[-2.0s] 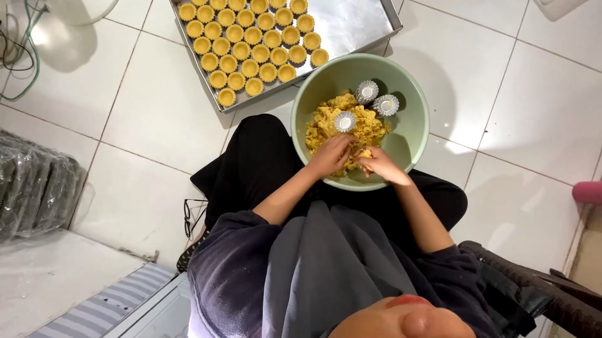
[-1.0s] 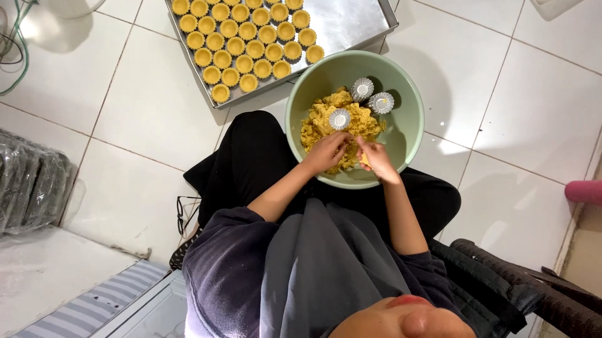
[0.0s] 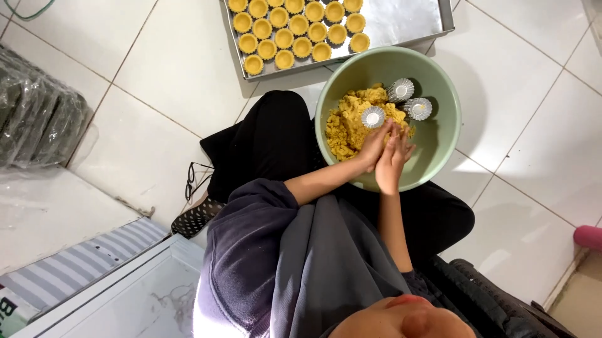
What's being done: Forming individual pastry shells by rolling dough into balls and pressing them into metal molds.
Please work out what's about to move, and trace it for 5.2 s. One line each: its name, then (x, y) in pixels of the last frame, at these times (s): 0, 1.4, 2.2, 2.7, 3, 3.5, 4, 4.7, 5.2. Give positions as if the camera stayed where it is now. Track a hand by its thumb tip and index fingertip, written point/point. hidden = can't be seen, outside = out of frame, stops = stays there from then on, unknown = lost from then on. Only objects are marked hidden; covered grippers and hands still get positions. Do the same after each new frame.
small piece of yellow dough: hidden hidden (404, 129) (381, 121) (386, 128) (382, 133) stops
fluted metal tart mold: (373, 117) (373, 117) (383, 120) (380, 122) (385, 129) (381, 135) stops
left hand: (395, 128)/(399, 128) (402, 128)/(412, 122) (384, 111)/(386, 108) (384, 118)/(388, 108) (388, 128)/(396, 117) (382, 132)/(393, 124) (383, 132)/(393, 120) (385, 134)/(386, 123) (384, 134)/(386, 126)
right hand: (392, 135)/(396, 120) (412, 139)/(397, 141) (393, 135)/(420, 120) (400, 141)/(403, 132) (382, 133)/(379, 133) (385, 134)/(380, 133) (390, 135)/(388, 130) (387, 134)/(387, 129) (384, 137)/(388, 131)

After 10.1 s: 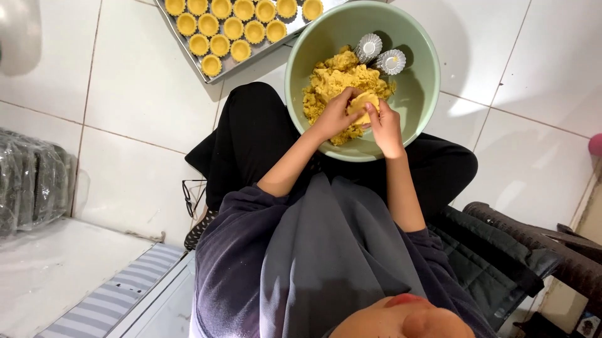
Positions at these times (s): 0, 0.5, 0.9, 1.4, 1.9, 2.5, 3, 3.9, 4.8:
left hand: (363, 110)/(363, 96) (364, 109)/(363, 96) (362, 109)/(364, 96) (363, 108)/(367, 81) (364, 107)/(361, 76) (364, 107)/(363, 78) (365, 108)/(363, 77) (364, 109)/(355, 74) (363, 108)/(356, 74)

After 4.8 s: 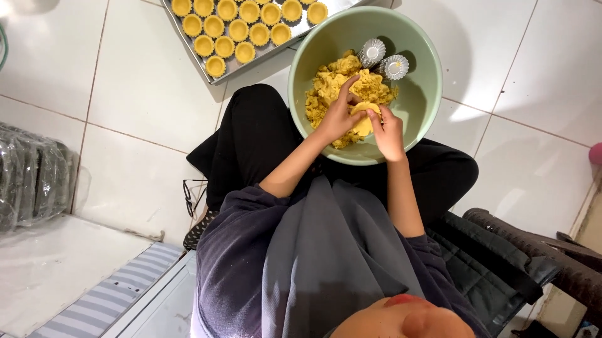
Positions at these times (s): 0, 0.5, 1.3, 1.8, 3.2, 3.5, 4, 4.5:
small piece of yellow dough: (365, 117) (363, 117) (362, 116) (357, 111) (361, 112) (360, 118) (359, 105) (357, 104)
fluted metal tart mold: (365, 118) (363, 118) (362, 117) (357, 112) (361, 113) (360, 118) (359, 106) (357, 104)
left hand: (364, 111)/(358, 77) (365, 113)/(356, 78) (364, 116)/(358, 80) (358, 105)/(356, 95) (360, 108)/(364, 96) (359, 110)/(364, 102) (365, 107)/(364, 93) (357, 101)/(354, 94)
right hand: (372, 112)/(373, 107) (369, 112)/(371, 110) (367, 111)/(367, 109) (355, 124)/(367, 94) (360, 109)/(366, 91) (366, 104)/(365, 96) (366, 112)/(369, 88) (368, 120)/(381, 83)

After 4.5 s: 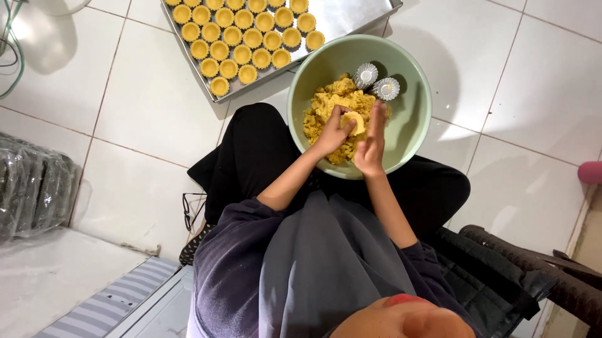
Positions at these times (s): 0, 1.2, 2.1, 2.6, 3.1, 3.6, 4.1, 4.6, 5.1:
small piece of yellow dough: (353, 123) (352, 124) (370, 130) (359, 127) (360, 126) (363, 121) (361, 129) (366, 127) (366, 123)
fluted metal tart mold: (353, 123) (352, 124) (370, 130) (359, 127) (360, 126) (363, 121) (361, 129) (366, 127) (366, 123)
left hand: (353, 120)/(350, 114) (353, 118)/(353, 114) (363, 108)/(371, 114) (351, 105)/(366, 113) (351, 101)/(369, 112) (355, 102)/(366, 107) (352, 103)/(370, 110) (360, 107)/(370, 112) (355, 112)/(367, 111)
right hand: (363, 136)/(375, 103) (357, 137)/(368, 97) (413, 136)/(387, 85) (408, 144)/(385, 89) (413, 136)/(387, 88) (423, 138)/(402, 81) (411, 138)/(379, 86) (408, 143)/(384, 89) (420, 147)/(409, 87)

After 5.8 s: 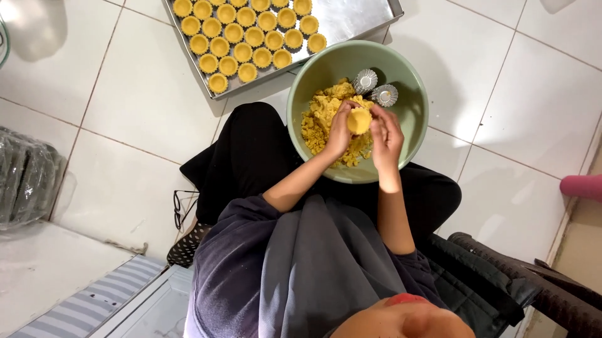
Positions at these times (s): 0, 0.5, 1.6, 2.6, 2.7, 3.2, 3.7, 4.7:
small piece of yellow dough: (358, 120) (370, 121) (373, 126) (374, 128) stops
fluted metal tart mold: (358, 120) (370, 121) (373, 127) (374, 129) stops
left hand: (346, 107)/(359, 109) (367, 118)/(372, 108) (370, 127)/(379, 116) (370, 130)/(378, 120) (370, 130)/(377, 120) (371, 131)/(382, 121) (368, 132)/(377, 124) (369, 134)/(379, 126)
right hand: (376, 121)/(376, 104) (374, 120)/(376, 114) (374, 125)/(378, 117) (376, 129)/(375, 121) (376, 129)/(375, 120) (375, 131)/(373, 121) (373, 132)/(373, 122) (372, 133)/(371, 127)

